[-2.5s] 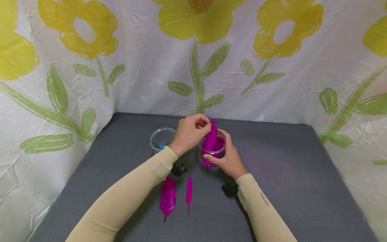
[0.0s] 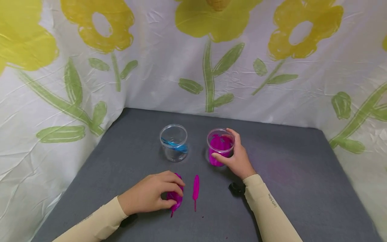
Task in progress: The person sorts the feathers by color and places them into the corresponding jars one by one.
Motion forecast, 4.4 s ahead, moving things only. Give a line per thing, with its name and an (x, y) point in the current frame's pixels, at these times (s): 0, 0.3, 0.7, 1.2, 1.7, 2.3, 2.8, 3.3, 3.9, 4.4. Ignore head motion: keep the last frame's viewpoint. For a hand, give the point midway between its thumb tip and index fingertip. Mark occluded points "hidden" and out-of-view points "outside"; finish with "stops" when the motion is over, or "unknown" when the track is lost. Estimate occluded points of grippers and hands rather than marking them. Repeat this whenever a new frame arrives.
wide magenta feather: (175, 194) (175, 194) (175, 194) (175, 194) (176, 190) (177, 190) (184, 178) (192, 165) (197, 169) (209, 154)
left hand: (175, 199) (173, 205) (171, 209) (170, 212) (170, 213) (173, 211) (181, 199) (193, 181) (201, 167) (204, 147)

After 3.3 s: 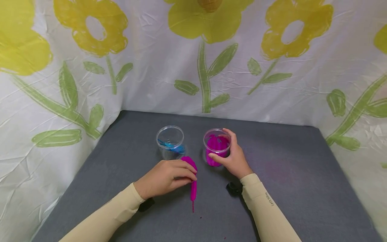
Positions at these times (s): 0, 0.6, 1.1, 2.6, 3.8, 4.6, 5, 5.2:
wide magenta feather: (189, 166) (193, 169) (205, 154) (216, 141) (215, 143) (213, 144) hidden hidden
left hand: (190, 181) (197, 167) (200, 147) (212, 132) (213, 134) (203, 146) (197, 161) (195, 171)

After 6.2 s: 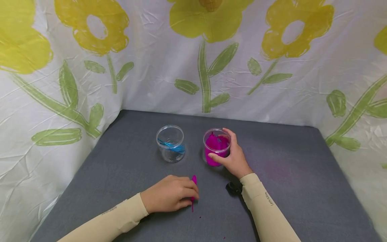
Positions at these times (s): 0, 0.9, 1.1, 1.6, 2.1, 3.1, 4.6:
narrow magenta feather: (193, 190) (193, 181) (192, 180) (192, 180) (194, 178) (204, 167) (213, 138)
left hand: (192, 201) (193, 205) (194, 206) (193, 202) (196, 203) (204, 174) (207, 126)

